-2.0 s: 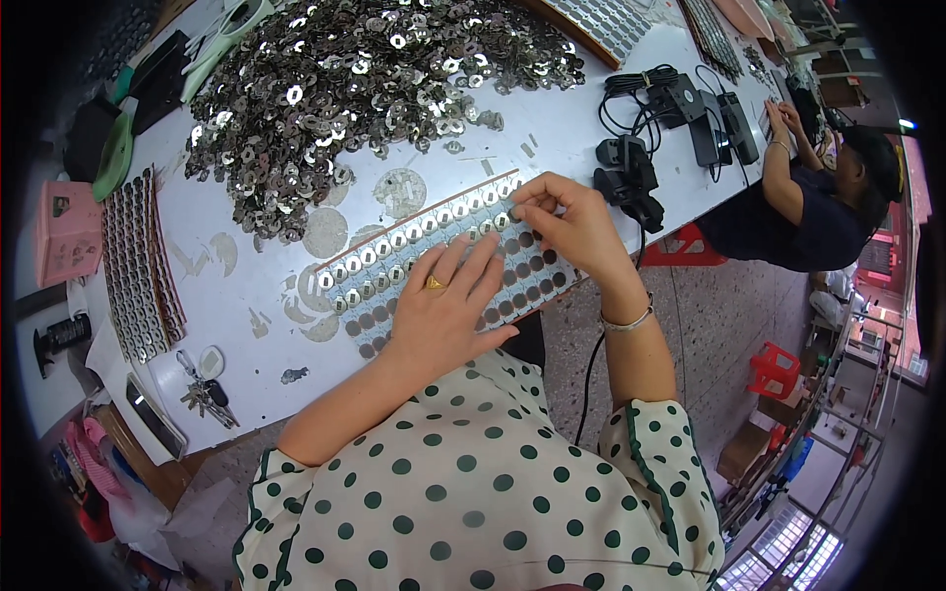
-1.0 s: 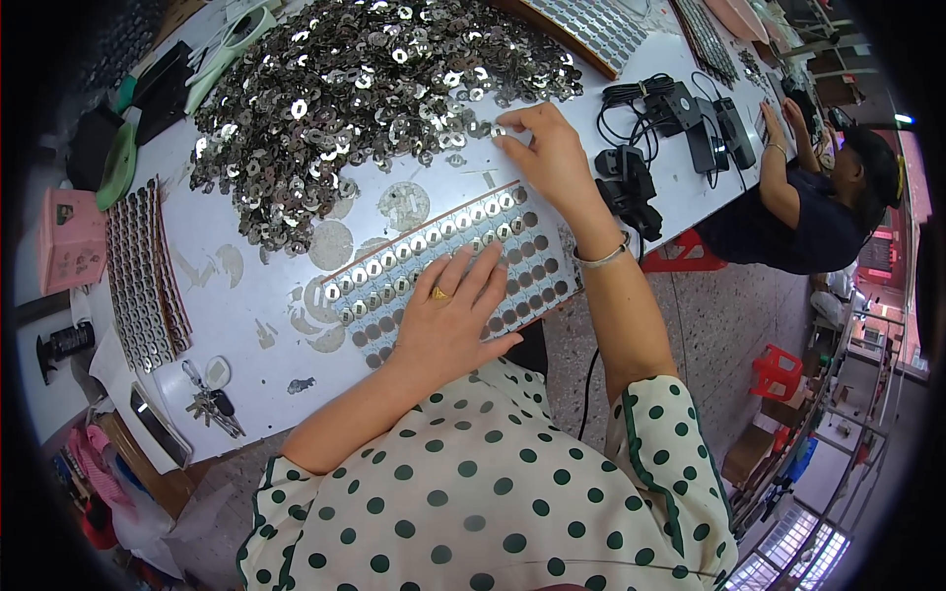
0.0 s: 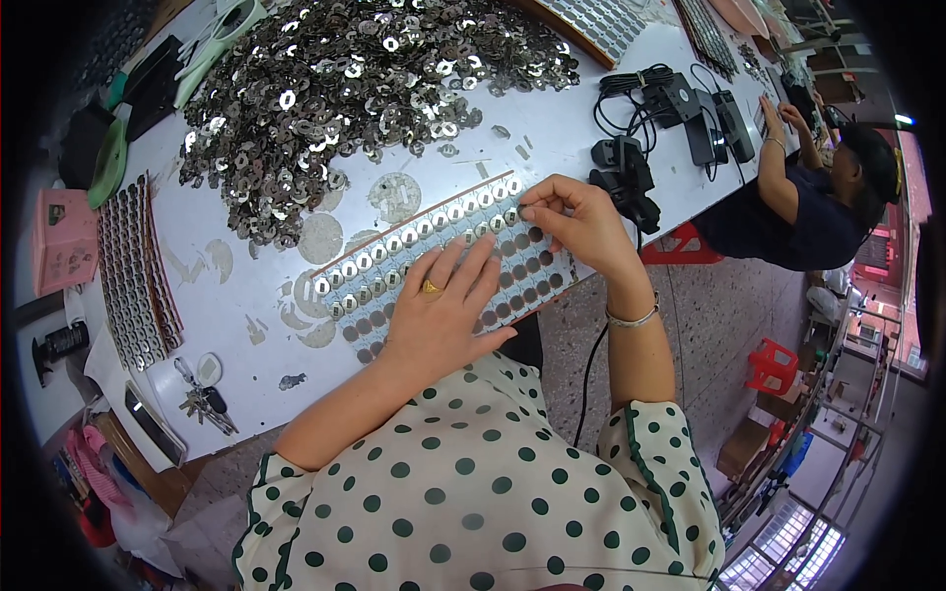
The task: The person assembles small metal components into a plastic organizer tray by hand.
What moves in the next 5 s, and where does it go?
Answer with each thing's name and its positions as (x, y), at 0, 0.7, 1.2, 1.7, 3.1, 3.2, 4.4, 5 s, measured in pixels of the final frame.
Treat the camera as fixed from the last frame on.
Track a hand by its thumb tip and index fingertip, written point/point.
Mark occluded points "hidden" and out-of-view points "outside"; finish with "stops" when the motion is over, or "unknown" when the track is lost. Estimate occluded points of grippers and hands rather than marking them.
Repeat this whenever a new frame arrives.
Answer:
plastic organizer tray with round slots: (445, 269) (447, 270) (448, 263) (438, 286) (455, 264) (455, 265) (462, 265) (463, 263)
small metal washer: hidden hidden hidden (476, 164) (377, 310) stops
left hand: (508, 332)/(490, 268) (509, 332)/(491, 269) (515, 322)/(496, 260) (415, 379)/(379, 311) (419, 356)/(371, 282) (420, 356)/(372, 282) (428, 356)/(375, 283) (427, 353)/(376, 284)
right hand: (527, 216)/(524, 206) (527, 225)/(528, 211) (524, 162)/(526, 151) (480, 173)/(475, 162) (399, 303)/(393, 295) (400, 303)/(393, 295) (363, 181)/(359, 165) (360, 190)/(364, 172)

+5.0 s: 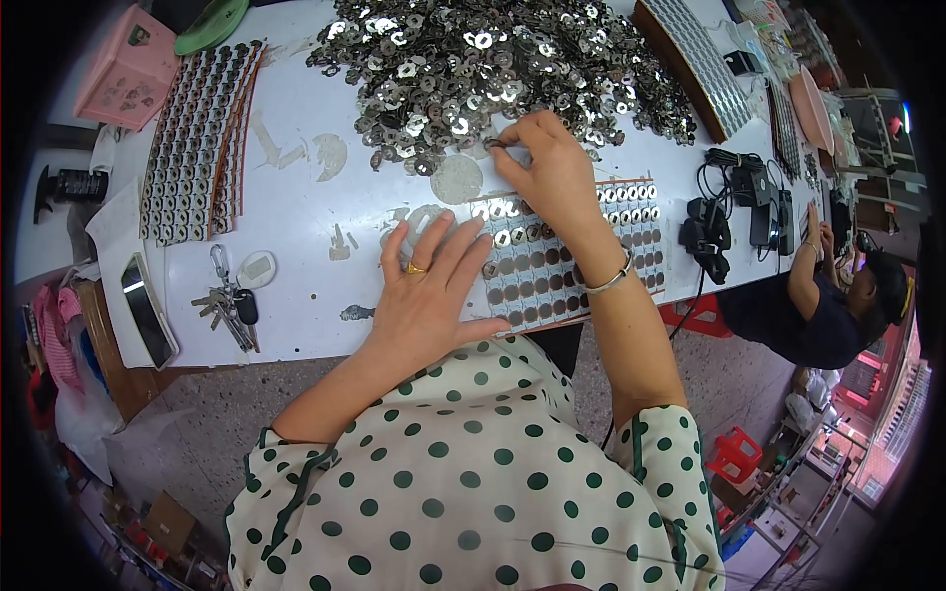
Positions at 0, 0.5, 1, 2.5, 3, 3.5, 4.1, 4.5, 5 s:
small metal washer: (492, 145) (502, 174) (465, 190) (503, 264) (501, 269) (505, 269) (509, 266) (509, 266) hidden
small metal washer: hidden hidden hidden hidden hidden hidden hidden (493, 194) (500, 224)
left hand: (502, 329)/(483, 246) (489, 215)/(481, 166) (451, 183)/(459, 187) (490, 327)/(487, 272) (497, 346)/(487, 272) (497, 345)/(487, 274) (506, 344)/(493, 271) (483, 244)/(470, 197) (480, 225)/(484, 218)
right hand: (498, 154)/(505, 140) (519, 166)/(508, 173) (479, 198)/(477, 184) (511, 278)/(509, 258) (508, 275)/(510, 263) (513, 276)/(519, 260) (487, 173)/(486, 148) (508, 192)/(500, 176) (516, 223)/(507, 185)

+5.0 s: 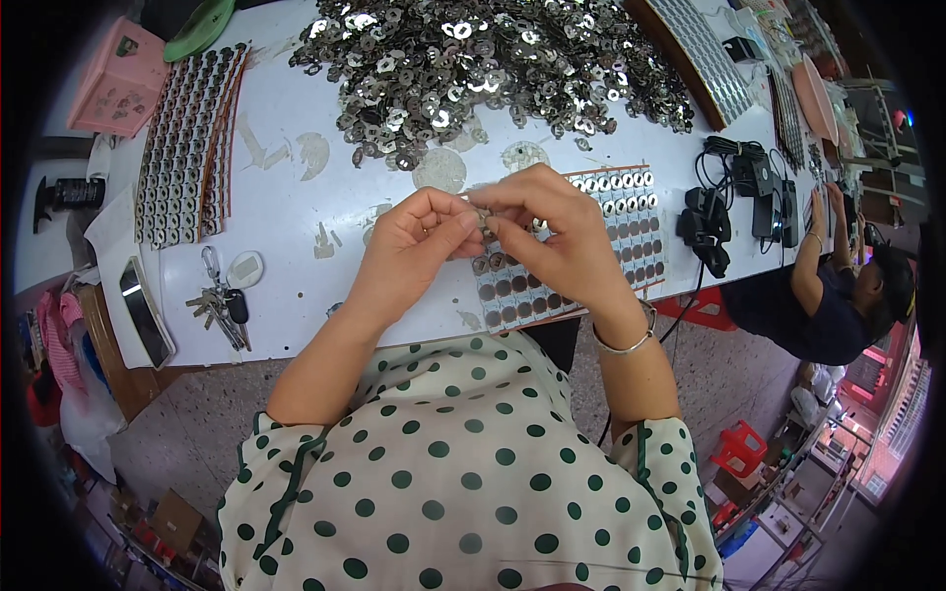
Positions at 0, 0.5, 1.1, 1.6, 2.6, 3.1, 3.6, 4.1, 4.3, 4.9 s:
small metal washer: (483, 219) (488, 208) (521, 227) (520, 255) (511, 258) (527, 253) (523, 256) (527, 255) hidden hidden
left hand: (464, 220)/(468, 213) (470, 232)/(470, 200) (477, 260)/(488, 242) (463, 289)/(499, 268) (472, 279)/(489, 252) (492, 285)/(499, 257) (510, 345)/(509, 292) (510, 338)/(508, 293) (509, 334)/(509, 295) (496, 262)/(490, 240)
right hand: (500, 218)/(488, 179) (486, 230)/(477, 196) (520, 230)/(515, 207) (526, 263)/(524, 250) (519, 270)/(525, 250) (534, 259)/(530, 239) (526, 267)/(528, 251) (539, 259)/(538, 240) (525, 171)/(522, 147) (523, 234)/(522, 199)

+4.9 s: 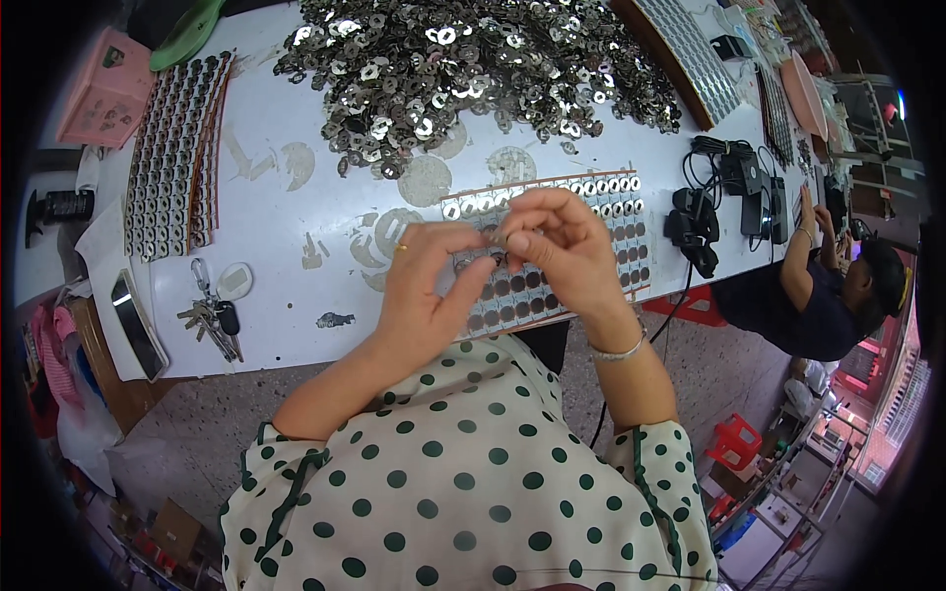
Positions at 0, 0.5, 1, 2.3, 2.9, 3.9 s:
small metal washer: (501, 236) (528, 244) (523, 252) (527, 253) hidden hidden
small metal washer: hidden hidden hidden hidden (522, 248) (551, 247)
left hand: (484, 268)/(478, 245) (490, 273)/(492, 251) (506, 330)/(507, 286) (517, 330)/(514, 290) (511, 267)/(511, 253) (515, 319)/(524, 278)
right hand: (510, 240)/(508, 204) (538, 247)/(532, 229) (532, 258)/(532, 246) (575, 157)/(569, 137) (535, 270)/(537, 245) (564, 251)/(563, 242)

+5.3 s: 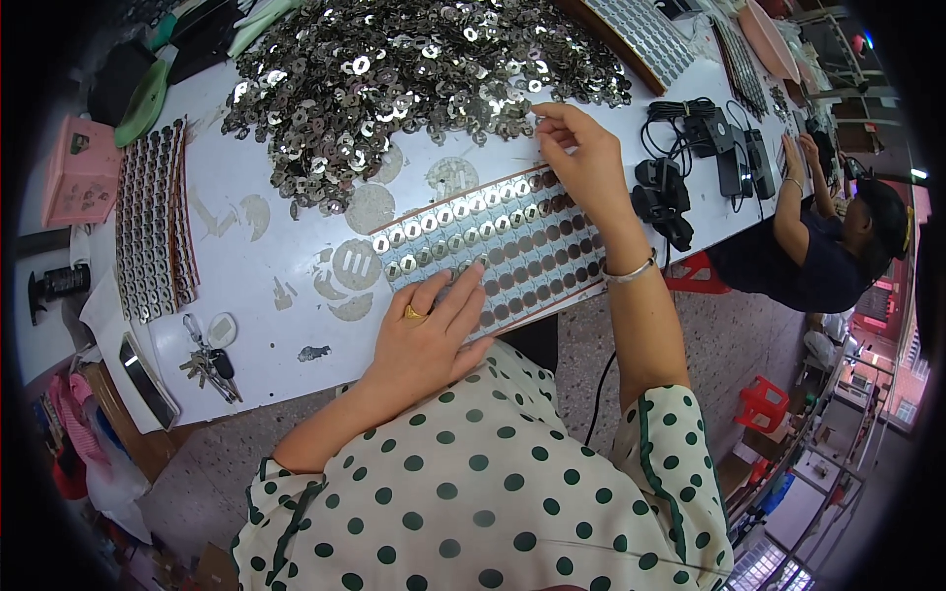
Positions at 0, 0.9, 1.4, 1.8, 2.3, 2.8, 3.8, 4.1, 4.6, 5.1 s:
small metal washer: hidden hidden (488, 161) (506, 225) (493, 260) hidden hidden hidden hidden hidden
small metal washer: hidden hidden hidden hidden hidden hidden hidden (511, 214) (489, 263) (518, 246)
left hand: (482, 342)/(475, 296) (490, 318)/(486, 276) (485, 325)/(485, 293) (484, 326)/(480, 292) (487, 344)/(476, 297) (471, 334)/(464, 287) (481, 341)/(481, 300) (485, 298)/(473, 261) (474, 275)/(477, 264) (486, 324)/(491, 294)
right hand: (540, 141)/(534, 115) (525, 158)/(522, 137) (489, 179)/(482, 153) (513, 242)/(511, 215) (501, 267)/(500, 251) (477, 266)/(479, 252) (548, 130)/(540, 106) (519, 232)/(510, 194) (501, 277)/(496, 246) (522, 254)/(522, 241)

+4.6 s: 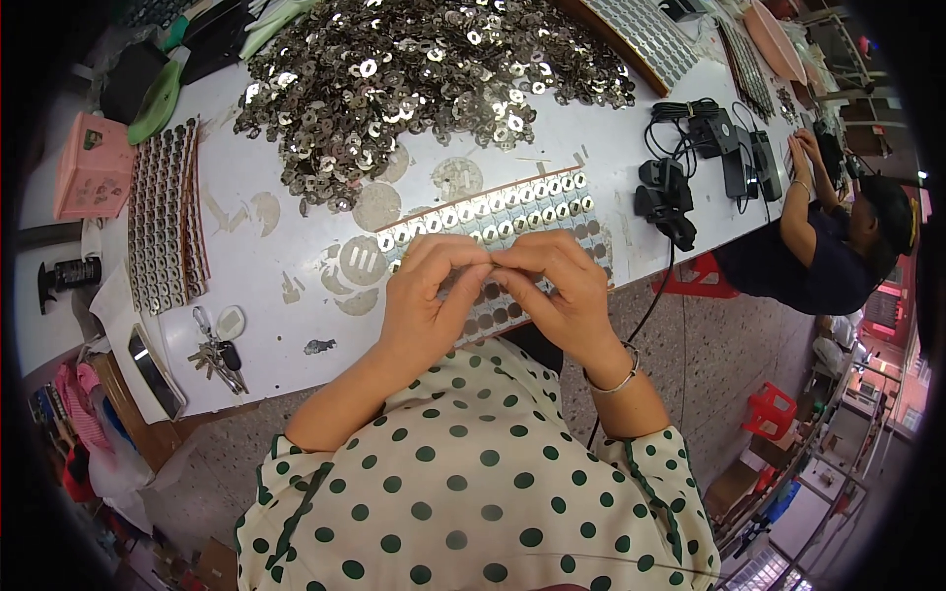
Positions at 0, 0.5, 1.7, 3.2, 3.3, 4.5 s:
small metal washer: (492, 262) (523, 246) (513, 260) hidden hidden hidden
small metal washer: hidden hidden hidden (496, 254) (495, 255) (522, 257)
left hand: (478, 273)/(481, 262) (490, 322)/(496, 293) (498, 342)/(498, 301) (487, 264)/(484, 249) (487, 266)/(484, 249) (510, 340)/(504, 285)
right hand: (504, 275)/(499, 244) (527, 254)/(527, 241) (520, 273)/(525, 256) (513, 262)/(497, 226) (513, 264)/(496, 229) (527, 266)/(533, 250)

